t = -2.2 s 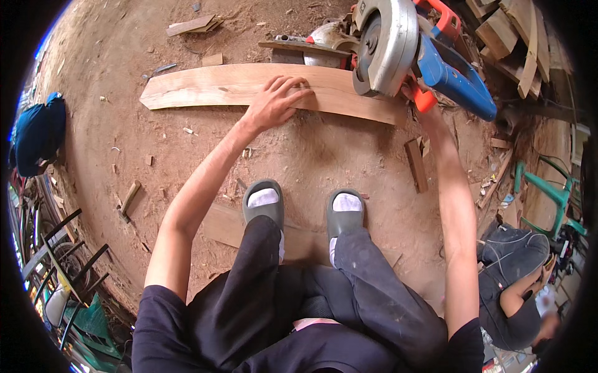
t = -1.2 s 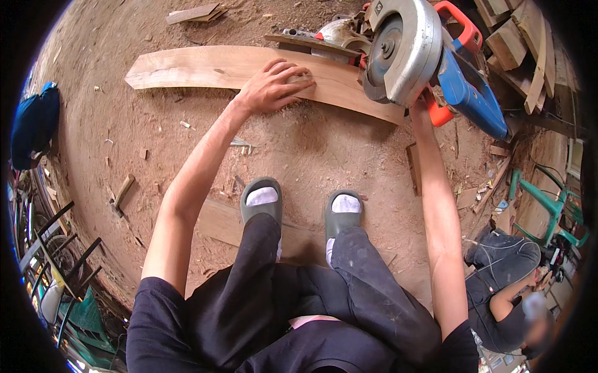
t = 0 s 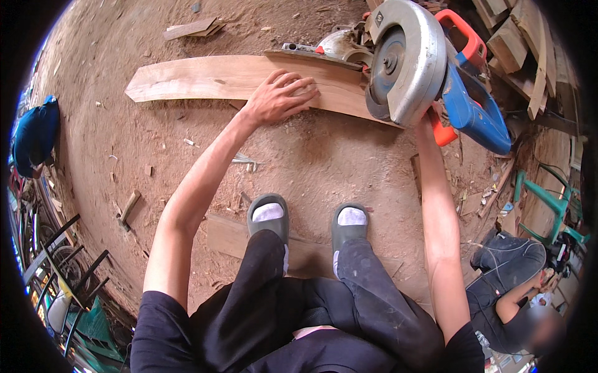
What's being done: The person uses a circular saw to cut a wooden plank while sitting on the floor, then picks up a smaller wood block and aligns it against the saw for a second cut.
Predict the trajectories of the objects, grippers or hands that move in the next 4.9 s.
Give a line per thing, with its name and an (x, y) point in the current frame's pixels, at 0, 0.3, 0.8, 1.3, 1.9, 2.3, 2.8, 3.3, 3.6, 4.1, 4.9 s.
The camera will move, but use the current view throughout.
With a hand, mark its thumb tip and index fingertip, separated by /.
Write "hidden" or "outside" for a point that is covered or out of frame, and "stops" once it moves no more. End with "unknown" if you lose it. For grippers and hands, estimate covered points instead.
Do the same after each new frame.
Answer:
miter saw with blue and orange handles: (423, 67) (423, 67) (423, 67) (423, 67) (422, 72) (407, 79) stops
right hand: (412, 107)/(421, 97) (418, 102)/(428, 96) (424, 97)/(432, 96) (473, 116)/(466, 107) (437, 139)/(459, 115) (414, 161)/(435, 137) (415, 160)/(438, 137) (417, 160)/(438, 139) (418, 160)/(438, 138) (419, 160)/(438, 138) (412, 159)/(431, 139)

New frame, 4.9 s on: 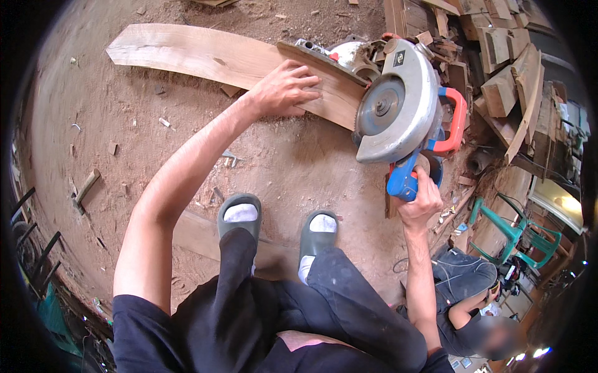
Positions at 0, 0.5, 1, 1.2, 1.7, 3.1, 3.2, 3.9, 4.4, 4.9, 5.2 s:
long wooden plank with pointed end: (237, 61) (238, 59) (239, 60) (239, 61) (243, 60) (249, 64) (248, 64) (250, 64) (251, 63) (252, 63) (258, 66)
miter saw with blue and orange handles: (409, 107) (409, 108) (410, 109) (410, 110) (408, 110) (401, 111) (403, 111) (399, 110) (398, 109) (395, 108) (391, 107)
left hand: (302, 112)/(322, 94) (299, 110)/(321, 94) (301, 113)/(321, 94) (301, 112)/(321, 94) (308, 112)/(327, 89) (313, 112)/(328, 90) (313, 113)/(328, 90) (313, 113)/(321, 89) (312, 112)/(316, 90) (312, 110)/(310, 86) (311, 108)/(308, 85)
right hand: (396, 180)/(417, 165) (391, 183)/(417, 166) (390, 182)/(416, 166) (389, 182)/(415, 166) (390, 181)/(410, 164) (397, 179)/(408, 172) (400, 180)/(410, 173) (396, 177)/(405, 171) (396, 177)/(403, 170) stops

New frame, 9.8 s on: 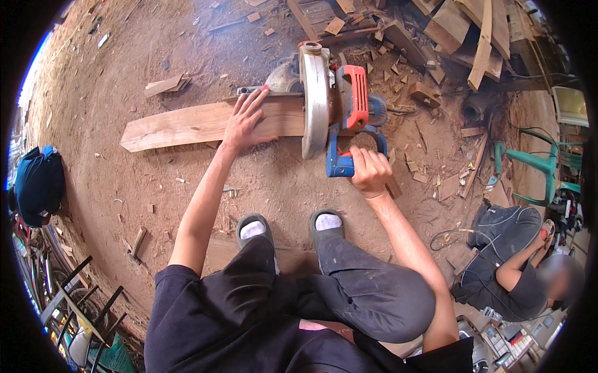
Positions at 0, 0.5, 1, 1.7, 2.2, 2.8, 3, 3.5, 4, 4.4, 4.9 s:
right hand: (354, 157)/(353, 147) (353, 157)/(352, 148) (348, 155)/(349, 149) (342, 156)/(344, 150) (342, 156)/(344, 149) (343, 156)/(345, 149) (345, 156)/(346, 149) (349, 155)/(348, 147) stops

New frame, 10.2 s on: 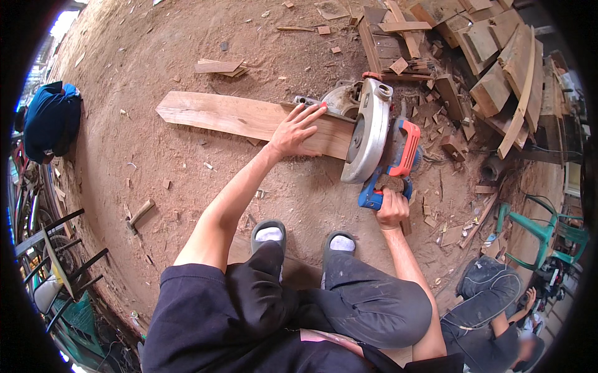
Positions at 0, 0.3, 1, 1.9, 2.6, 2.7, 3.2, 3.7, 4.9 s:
miter saw with blue and orange handles: (381, 137) (382, 137) (382, 137) (383, 134) (386, 135) (387, 135) (386, 134) (387, 135) (401, 123)
right hand: (382, 193)/(385, 187) (381, 193)/(385, 186) (379, 194)/(385, 187) (385, 190)/(388, 183) (389, 190)/(393, 182) (389, 191)/(393, 181) (389, 192)/(391, 182) (389, 192)/(391, 183) (434, 165)/(439, 148)

